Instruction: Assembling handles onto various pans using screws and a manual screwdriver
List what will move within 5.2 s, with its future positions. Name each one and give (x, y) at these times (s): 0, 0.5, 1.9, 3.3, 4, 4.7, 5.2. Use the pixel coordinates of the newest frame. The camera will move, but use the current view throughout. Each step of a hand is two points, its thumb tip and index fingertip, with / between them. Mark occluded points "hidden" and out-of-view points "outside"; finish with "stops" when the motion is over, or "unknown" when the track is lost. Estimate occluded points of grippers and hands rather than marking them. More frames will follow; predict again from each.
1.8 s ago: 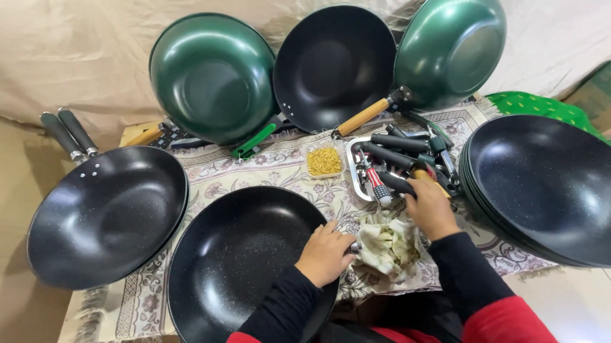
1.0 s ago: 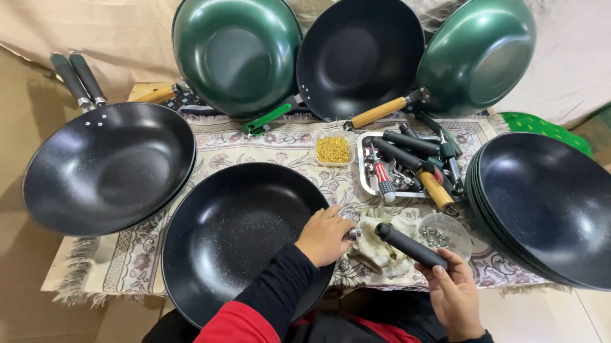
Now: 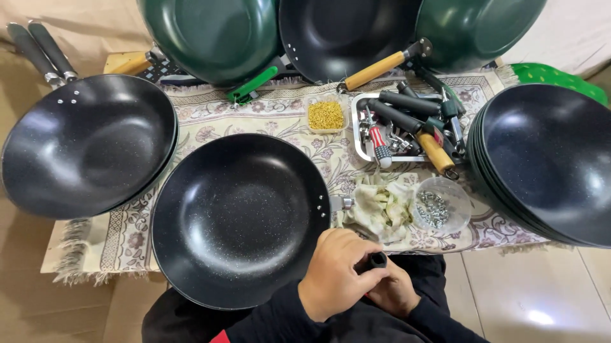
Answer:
black pan handle grip: (374, 263) (370, 266) (402, 214) (386, 204) (385, 203) (375, 204) (369, 193)
left hand: (387, 266)/(380, 252) (374, 270)/(375, 256) (347, 212)/(347, 199) (350, 215)/(349, 200) (349, 216)/(348, 201) (350, 215)/(348, 198) (359, 208)/(362, 184)
right hand: (373, 261)/(363, 254) (368, 271)/(359, 252) (412, 223)/(417, 204) (397, 211)/(398, 192) (398, 209)/(395, 191) (384, 214)/(379, 193) (379, 203)/(370, 182)

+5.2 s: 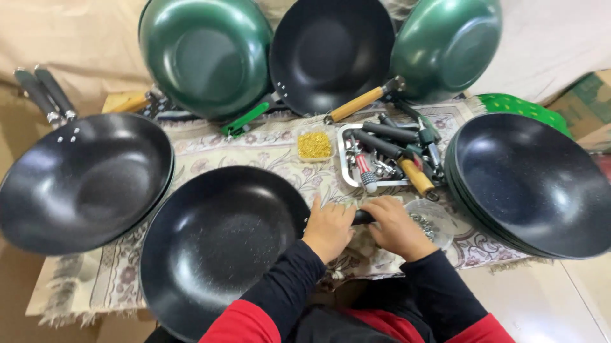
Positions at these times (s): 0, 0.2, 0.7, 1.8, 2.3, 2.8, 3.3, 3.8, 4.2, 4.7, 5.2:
black speckled wok: (227, 253) (223, 251) (218, 246) (217, 240) (217, 240) (218, 242) (215, 242) (215, 246) (214, 244) stops
dark green end cap with eye bolt: hidden hidden hidden hidden hidden (417, 145) (418, 150) (430, 154) (458, 186) (456, 183) (436, 182)
right hand: (370, 227)/(360, 207) (367, 226)/(359, 206) (440, 177)/(433, 169) (404, 161)/(412, 153) (403, 159)/(415, 152) (409, 152)/(418, 138) (415, 157)/(419, 143) (434, 156)/(434, 145) (460, 192)/(464, 174) (453, 190)/(472, 180) (427, 194)/(435, 175)

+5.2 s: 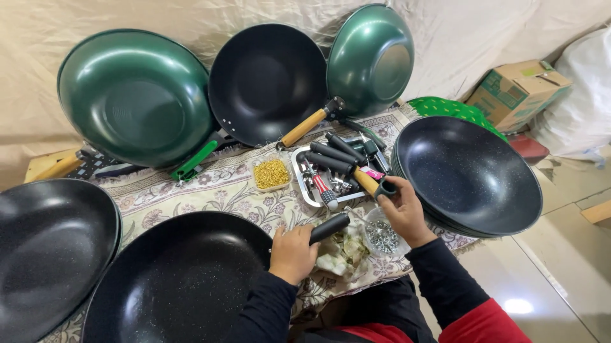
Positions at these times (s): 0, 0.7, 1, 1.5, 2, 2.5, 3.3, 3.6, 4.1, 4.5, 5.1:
black speckled wok: (181, 293) (180, 305) (180, 305) (179, 305) (180, 298) (180, 295) (189, 292) (190, 293) (188, 294) (190, 295) (201, 292)
black pan handle grip: (327, 228) (329, 227) (329, 228) (327, 228) (326, 228) (324, 227) (335, 248) (334, 245) (332, 242) (331, 241) (343, 231)
dark green end cap with eye bolt: (387, 188) (351, 246) (349, 252) (370, 243) (374, 239) (430, 217) (384, 242) (368, 232) (364, 231) (360, 230) (354, 227)
left hand: (318, 243)/(313, 226) (319, 243)/(311, 226) (319, 242)/(312, 226) (317, 243)/(311, 226) (318, 242)/(309, 226) (316, 242)/(308, 226) (323, 261)/(320, 244) (324, 259)/(323, 243) (322, 256)/(319, 240) (323, 254)/(319, 246) (364, 236)/(351, 227)
right hand: (381, 200)/(384, 182) (352, 256)/(341, 237) (354, 262)/(340, 245) (375, 254)/(364, 232) (375, 249)/(365, 229) (427, 228)/(426, 204) (382, 251)/(376, 230) (371, 242)/(359, 225) (367, 238)/(355, 225) (362, 236)/(354, 225) (359, 237)/(350, 218)

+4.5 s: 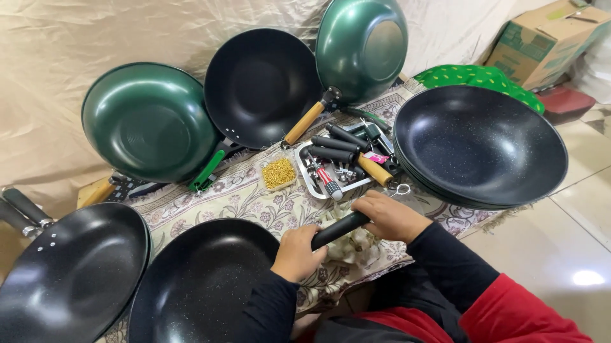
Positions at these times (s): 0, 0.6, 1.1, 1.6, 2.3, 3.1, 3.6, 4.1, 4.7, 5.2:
black pan handle grip: (334, 232) (343, 220) (343, 221) (345, 224) (343, 224) stops
left hand: (326, 245)/(323, 237) (363, 223)/(353, 215) (362, 225)/(352, 213) (364, 226)/(353, 215) (360, 226)/(350, 216) (358, 226)/(347, 214) stops
right hand: (366, 223)/(355, 213) (363, 224)/(349, 207) (394, 214)/(390, 196) (376, 208)/(374, 203) (372, 204)/(368, 210) (367, 206)/(363, 198) (369, 210)/(364, 203) (369, 207)/(367, 212) (368, 209)/(363, 204) (366, 205)/(368, 216)

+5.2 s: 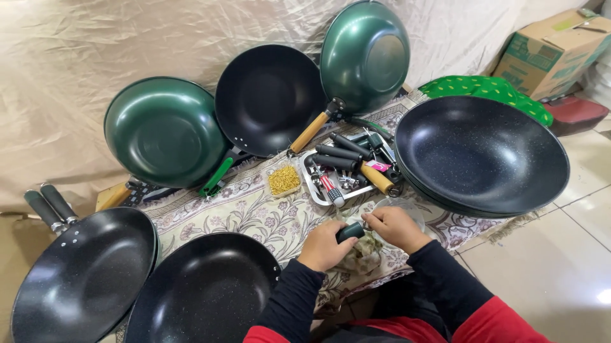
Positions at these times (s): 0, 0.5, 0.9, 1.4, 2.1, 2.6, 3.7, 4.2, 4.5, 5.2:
black pan handle grip: (341, 235) (340, 236) (339, 234) (339, 236) (337, 255) (335, 257) (354, 256) (352, 261) (351, 263) (352, 266)
dark green end cap with eye bolt: (355, 231) (354, 230) (353, 229) (353, 230) (361, 245) (361, 247) (366, 251) (365, 257) (365, 258) (368, 262)
left hand: (355, 238)/(347, 226) (354, 238)/(346, 226) (353, 236)/(345, 226) (354, 238)/(345, 226) (345, 264)/(339, 252) (346, 266)/(340, 253) (369, 263)/(359, 244) (367, 266)/(358, 247) (366, 267)/(359, 250) (366, 273)/(356, 262)
right hand: (366, 214)/(369, 224) (367, 228)/(363, 221) (364, 226)/(362, 219) (362, 225)/(360, 217) (369, 231)/(367, 232) (376, 250)/(369, 239) (372, 238)/(367, 233) (379, 261)/(374, 250) (379, 260)/(376, 252) (377, 251)/(372, 251)

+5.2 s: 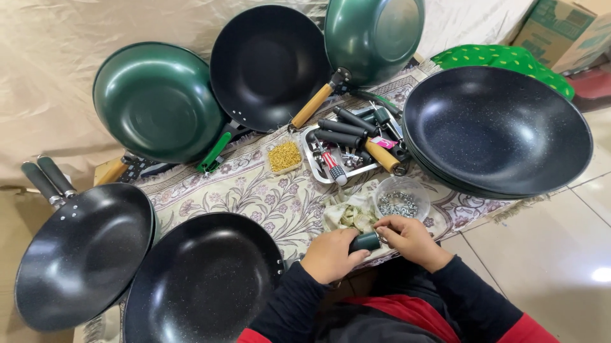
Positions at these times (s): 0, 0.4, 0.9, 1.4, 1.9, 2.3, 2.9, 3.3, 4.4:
right hand: (379, 230)/(374, 229) (382, 247)/(377, 237) (383, 243)/(379, 231) (381, 233)/(376, 229) (385, 249)/(381, 239) (383, 241)/(378, 230) (381, 236)/(376, 229) (386, 246)/(381, 237) (386, 249)/(381, 239)

